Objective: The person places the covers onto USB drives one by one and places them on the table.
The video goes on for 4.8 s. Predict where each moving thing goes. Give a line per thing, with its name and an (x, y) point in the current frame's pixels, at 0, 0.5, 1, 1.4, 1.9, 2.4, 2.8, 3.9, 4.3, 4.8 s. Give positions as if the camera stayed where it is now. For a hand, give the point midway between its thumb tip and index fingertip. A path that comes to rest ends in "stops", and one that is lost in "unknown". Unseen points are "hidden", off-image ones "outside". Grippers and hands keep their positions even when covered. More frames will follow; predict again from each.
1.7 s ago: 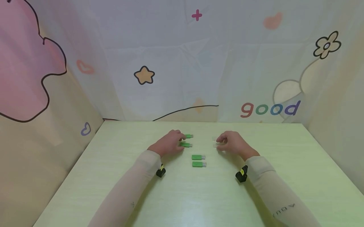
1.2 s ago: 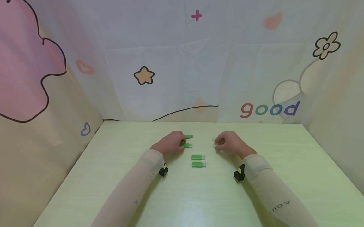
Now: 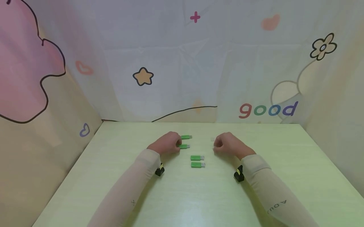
green USB drive: (184, 146) (183, 147) (182, 146) (182, 148) (183, 148) (187, 147) (193, 148) (195, 151) stops
clear plastic USB cap: (214, 148) (214, 149) (215, 149) (215, 149) (214, 149) (211, 147) (209, 148) (204, 151) stops
left hand: (180, 146) (181, 145) (180, 145) (180, 146) (180, 147) (184, 146) (189, 148) (191, 151) stops
right hand: (213, 147) (214, 148) (216, 148) (215, 148) (214, 148) (210, 147) (209, 148) (204, 151) stops

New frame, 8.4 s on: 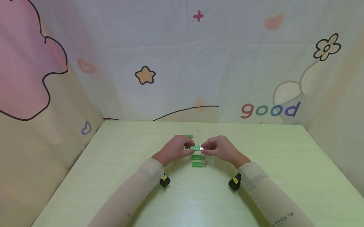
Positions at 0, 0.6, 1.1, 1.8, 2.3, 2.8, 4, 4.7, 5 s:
left hand: (195, 148) (195, 149) (196, 149) (195, 149) (195, 149) (194, 140) (189, 136) (187, 136) (186, 137)
right hand: (201, 148) (202, 150) (202, 150) (202, 150) (202, 150) (205, 141) (211, 138) stops

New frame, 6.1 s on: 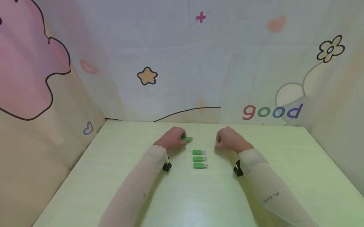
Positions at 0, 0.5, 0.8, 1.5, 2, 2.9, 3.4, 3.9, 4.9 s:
green USB drive: (187, 139) (189, 139) (192, 143) (195, 148) stops
clear plastic USB cap: (216, 144) (216, 144) (215, 143) (210, 146) (206, 149) stops
left hand: (186, 140) (188, 139) (191, 142) (193, 147) stops
right hand: (217, 143) (216, 144) (214, 143) (209, 146) (206, 149) stops

